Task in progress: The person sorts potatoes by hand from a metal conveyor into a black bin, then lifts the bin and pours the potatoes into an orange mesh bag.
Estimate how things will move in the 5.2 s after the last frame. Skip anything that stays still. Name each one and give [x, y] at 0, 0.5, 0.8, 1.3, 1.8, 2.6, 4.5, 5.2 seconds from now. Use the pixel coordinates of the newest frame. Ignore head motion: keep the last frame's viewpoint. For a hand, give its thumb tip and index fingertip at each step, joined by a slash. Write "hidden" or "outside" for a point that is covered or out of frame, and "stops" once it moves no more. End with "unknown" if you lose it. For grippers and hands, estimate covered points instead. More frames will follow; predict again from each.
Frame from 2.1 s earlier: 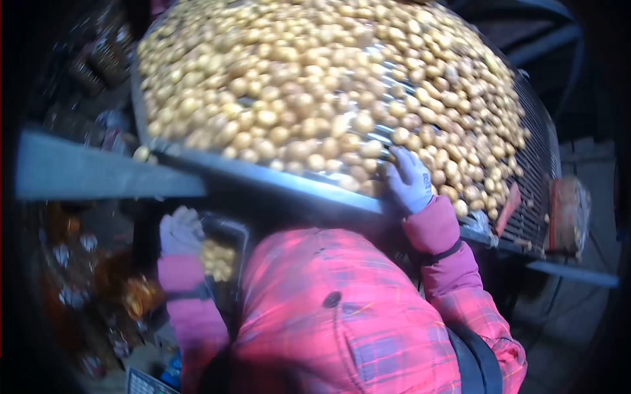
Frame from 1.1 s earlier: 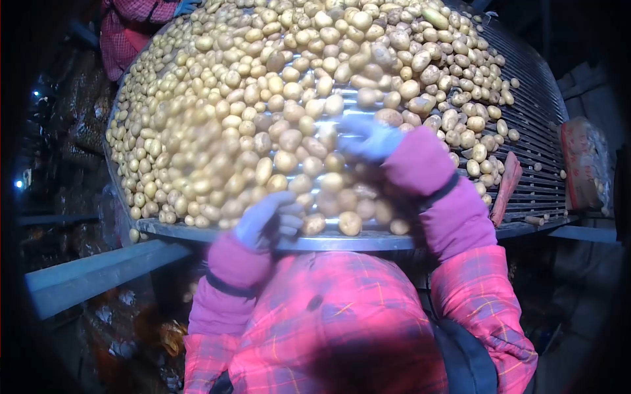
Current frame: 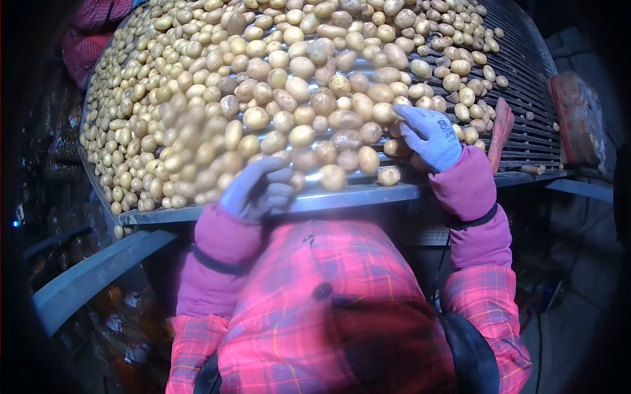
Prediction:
long pale potato: hidden hidden hidden [328, 81] [288, 156] [244, 160] hidden hidden
oval yellow potato: hidden hidden hidden hidden hidden [275, 161] hidden [172, 249]
left hand: [253, 167]/[281, 161] [260, 165]/[285, 159] [262, 152]/[289, 147] [251, 133]/[278, 119] [270, 136]/[297, 129] [221, 146]/[256, 123] [164, 238]/[182, 216] [159, 249]/[160, 244]
right hand: [404, 130]/[399, 111] [393, 117]/[384, 97] [399, 51]/[402, 45] [347, 70]/[339, 67] [361, 113]/[363, 95] [409, 69]/[410, 56] [242, 135]/[230, 125] [210, 226]/[184, 213]

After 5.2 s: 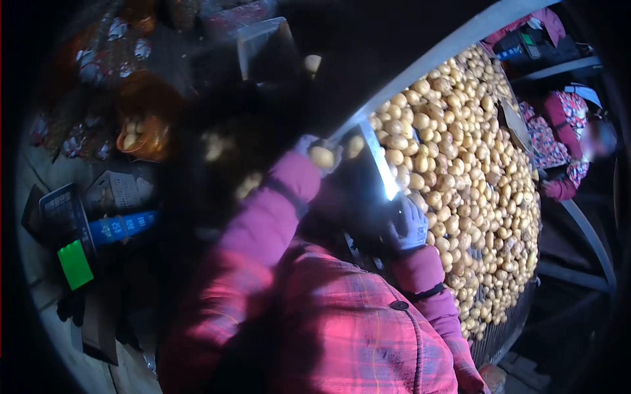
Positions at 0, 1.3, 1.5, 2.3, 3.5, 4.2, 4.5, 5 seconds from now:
round pale potato: hidden hidden [447, 327] [444, 323] [472, 299] [428, 261] [278, 237] [238, 122]
long tan potato: hidden hidden hidden hidden [483, 296] [448, 246] [278, 210] hidden
left hand: [315, 135]/[323, 137] [406, 224]/[413, 233] [431, 252]/[426, 259] [460, 297]/[451, 299] [481, 302]/[485, 289] [450, 236]/[448, 240] [267, 201]/[283, 209] [223, 82]/[243, 76]
right hand: [390, 221]/[399, 193] [437, 269]/[453, 255] [457, 322]/[467, 319] [444, 323]/[443, 321] [478, 285]/[481, 275] [470, 247]/[465, 230] [399, 233]/[408, 210] [391, 235]/[403, 208]

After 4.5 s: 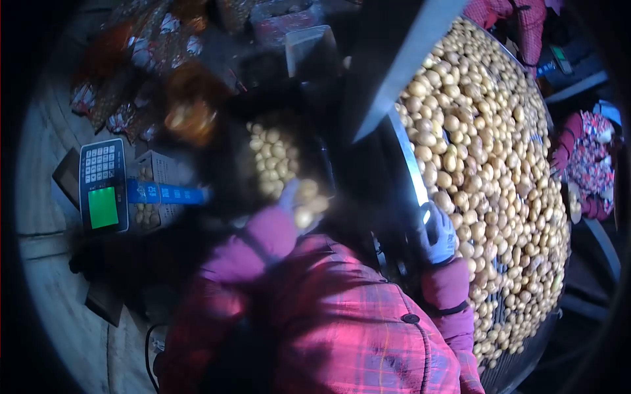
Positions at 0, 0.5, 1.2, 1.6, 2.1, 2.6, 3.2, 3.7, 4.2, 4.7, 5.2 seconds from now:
round pale potato: [304, 217] [281, 107] hidden hidden hidden hidden hidden hidden hidden hidden hidden
oval yellow potato: hidden hidden hidden hidden [493, 345] [470, 336] [492, 325] [498, 341] [497, 339] [487, 325] [465, 285]
large pale potato: hidden hidden hidden hidden hidden hidden [506, 316] [507, 334] [505, 332] [499, 317] [483, 270]
round yellow potato: hidden hidden hidden hidden hidden hidden [503, 328] [494, 347] [492, 345] [488, 332] [476, 292]
oval pale potato: hidden hidden hidden hidden hidden hidden hidden hidden hidden [508, 295] [515, 275]
left hand: [298, 178]/[313, 192] [270, 71]/[288, 69] [457, 237]/[443, 251] [492, 331]/[480, 328] [486, 332]/[481, 333] [482, 335]/[476, 333] [513, 310]/[506, 320] [513, 332]/[511, 331] [512, 327]/[508, 329] [506, 315]/[503, 313] [487, 257]/[495, 266]
right hand: [421, 224]/[432, 202] [415, 229]/[428, 202] [484, 323]/[492, 321] [471, 359]/[477, 352] [492, 341]/[498, 336] [486, 341]/[491, 334] [506, 334]/[505, 326] [497, 352]/[499, 353] [514, 348]/[517, 339] [508, 303]/[515, 294] [509, 284]/[514, 268]

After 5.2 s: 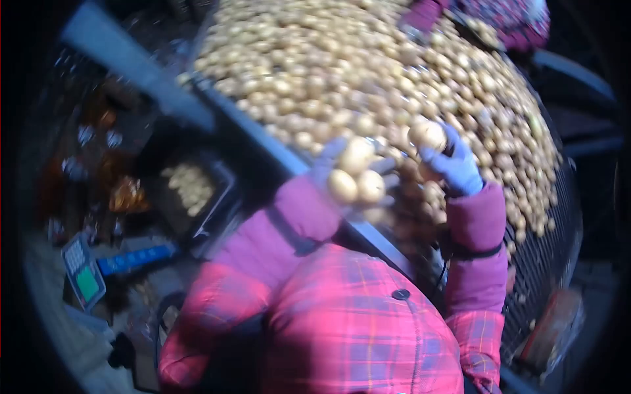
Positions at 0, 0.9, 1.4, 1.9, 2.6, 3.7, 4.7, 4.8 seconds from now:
folded red mesh bag: [501, 287] [501, 287] [501, 287] [501, 287] [501, 287] [510, 280] [493, 277] [493, 277]
oval yellow potato: [342, 186] [156, 187] hidden hidden hidden hidden hidden hidden
large pale potato: [356, 156] [147, 183] hidden hidden hidden hidden hidden hidden
round yellow potato: [370, 186] [155, 177] hidden hidden hidden hidden hidden hidden
oval pale potato: [427, 136] [166, 171] hidden hidden hidden hidden hidden hidden
round tan potato: hidden hidden hidden hidden hidden [355, 190] [426, 207] [437, 207]
left hand: [340, 137]/[379, 142] [146, 189]/[162, 179] [184, 160]/[202, 155] [262, 149]/[261, 161] [436, 191]/[444, 207] [346, 159]/[371, 169] [434, 201]/[439, 194] [443, 189]/[450, 193]
right hand: [422, 151]/[423, 130] [178, 185]/[178, 174] [195, 197]/[199, 191] [285, 190]/[277, 176] [502, 268]/[506, 260] [490, 272]/[502, 267] [501, 286]/[504, 276] [514, 261]/[518, 252]

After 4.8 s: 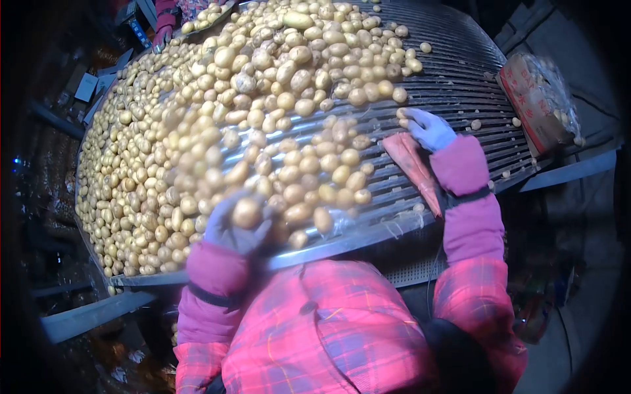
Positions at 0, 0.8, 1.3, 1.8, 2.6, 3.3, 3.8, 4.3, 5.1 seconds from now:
round tan potato: [246, 213] [250, 143] [241, 158] [261, 156] [252, 174] [214, 227] [209, 239] [183, 230] [183, 251]
large tan potato: hidden [283, 132] [267, 154] [286, 158] [279, 175] [238, 223] [231, 236] [202, 228] [203, 244]
round tan potato: hidden hidden [254, 182] [275, 176] [263, 196] [226, 248] [222, 262] [198, 250] [202, 270]
pale speckled potato: hidden hidden hidden hidden hidden hidden hidden [192, 206] [185, 226]
left hand: [229, 202]/[247, 190] [238, 136]/[264, 126] [278, 164]/[264, 134] [302, 165]/[292, 140] [284, 179]/[282, 160] [249, 226]/[243, 207] [246, 249]/[215, 225] [185, 225]/[197, 204] [172, 251]/[185, 220]
right hand: [409, 124]/[405, 112] [282, 147]/[281, 116] [347, 78]/[348, 66] [405, 67]/[407, 59] [359, 75]/[347, 73] [313, 114]/[304, 107] [220, 160]/[216, 150] [192, 206]/[192, 188] [197, 156]/[185, 139]

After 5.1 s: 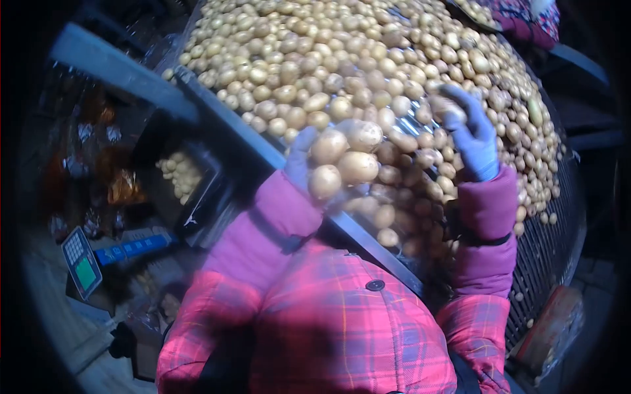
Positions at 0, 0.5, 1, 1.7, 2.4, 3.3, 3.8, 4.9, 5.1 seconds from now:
round tan potato: [324, 182] [201, 231] hidden hidden hidden hidden hidden hidden hidden
round yellow potato: hidden hidden hidden hidden hidden [316, 79] [303, 56] [277, 50] [266, 37]
bright pale potato: hidden hidden hidden hidden hidden hidden [327, 44] [301, 37] [287, 23]
round yellow potato: hidden hidden hidden hidden hidden hidden hidden [297, 58] [283, 46]
oval pale potato: hidden hidden hidden hidden hidden hidden hidden [373, 70] [308, 32]
left hand: [325, 136]/[360, 128] [179, 206]/[190, 195] [149, 215]/[161, 208] [223, 118]/[243, 122] [299, 72]/[323, 84] [324, 54]/[338, 67] [318, 33]/[330, 46] [304, 58]/[325, 59] [296, 17]/[318, 33]
right hand: [444, 116]/[446, 90] [184, 222]/[172, 206] [181, 217]/[180, 205] [352, 141]/[357, 124] [393, 59]/[394, 57] [412, 84]/[422, 83] [376, 75]/[380, 69] [376, 60]/[380, 64] [353, 43]/[359, 43]

